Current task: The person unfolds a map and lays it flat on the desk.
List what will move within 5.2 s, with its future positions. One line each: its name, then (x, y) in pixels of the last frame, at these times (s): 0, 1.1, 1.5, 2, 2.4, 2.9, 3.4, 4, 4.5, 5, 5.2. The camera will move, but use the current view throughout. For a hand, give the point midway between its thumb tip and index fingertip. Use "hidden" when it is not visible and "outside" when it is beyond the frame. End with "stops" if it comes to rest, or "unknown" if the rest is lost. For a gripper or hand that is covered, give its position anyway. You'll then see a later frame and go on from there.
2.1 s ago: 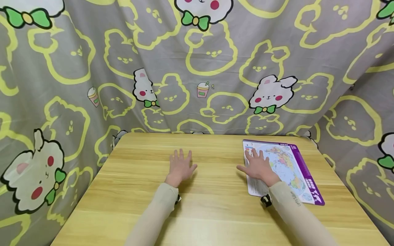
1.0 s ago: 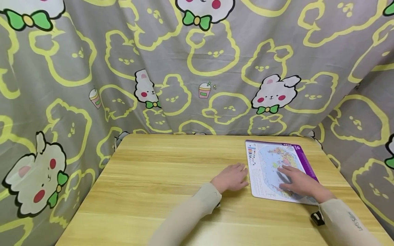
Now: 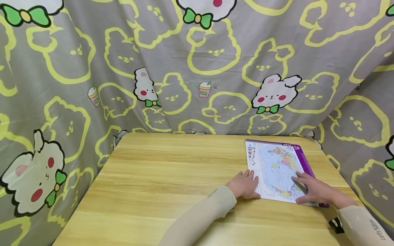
world map with purple border: (281, 169) (271, 169) (265, 169) (259, 169) (254, 168) (246, 168) (239, 167) (231, 166) (225, 166) (219, 166) (217, 166)
left hand: (261, 189) (252, 190) (246, 190) (239, 190) (235, 190) unknown

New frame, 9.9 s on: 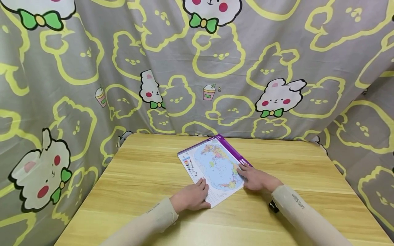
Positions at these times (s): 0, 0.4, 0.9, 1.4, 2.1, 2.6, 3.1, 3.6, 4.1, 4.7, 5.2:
left hand: (210, 198) (212, 198) (216, 201) (214, 196) (197, 172) (193, 166) (192, 166) (191, 169) (191, 172) (192, 176) (193, 178)
right hand: (242, 177) (242, 175) (243, 173) (242, 171) (231, 189) (219, 200) (217, 202) (219, 202) (222, 200) (226, 196) unknown

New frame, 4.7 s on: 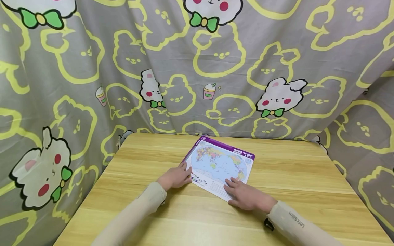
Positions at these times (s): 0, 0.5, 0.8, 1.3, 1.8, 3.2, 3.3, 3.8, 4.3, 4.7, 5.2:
left hand: (192, 176) (193, 177) (193, 178) (193, 180) (194, 181) (200, 187) (200, 188) (203, 191) (206, 194) (208, 195) (211, 199)

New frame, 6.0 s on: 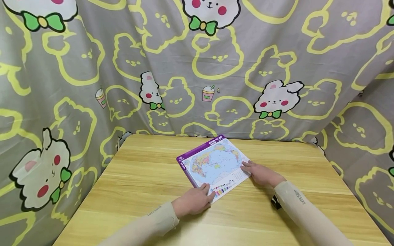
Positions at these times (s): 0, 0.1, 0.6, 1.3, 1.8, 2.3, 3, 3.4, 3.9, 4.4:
left hand: (214, 202) (214, 202) (217, 203) (218, 203) (203, 182) (194, 171) (188, 166) stops
right hand: (246, 170) (247, 170) (247, 169) (247, 168) (239, 178) (227, 193) (213, 203) (211, 206) (212, 204) (214, 204)

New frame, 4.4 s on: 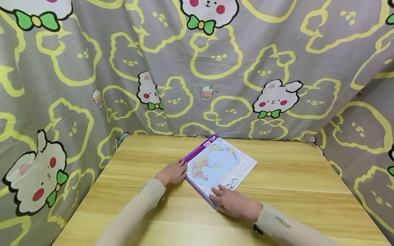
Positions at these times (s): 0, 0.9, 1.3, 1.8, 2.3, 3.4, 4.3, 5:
left hand: (187, 169) (188, 174) (189, 176) (189, 178) (189, 179) (190, 182) (192, 185) (192, 184)
right hand: (213, 205) (217, 203) (220, 201) (222, 198) (224, 195) (228, 188) (229, 184) (229, 184)

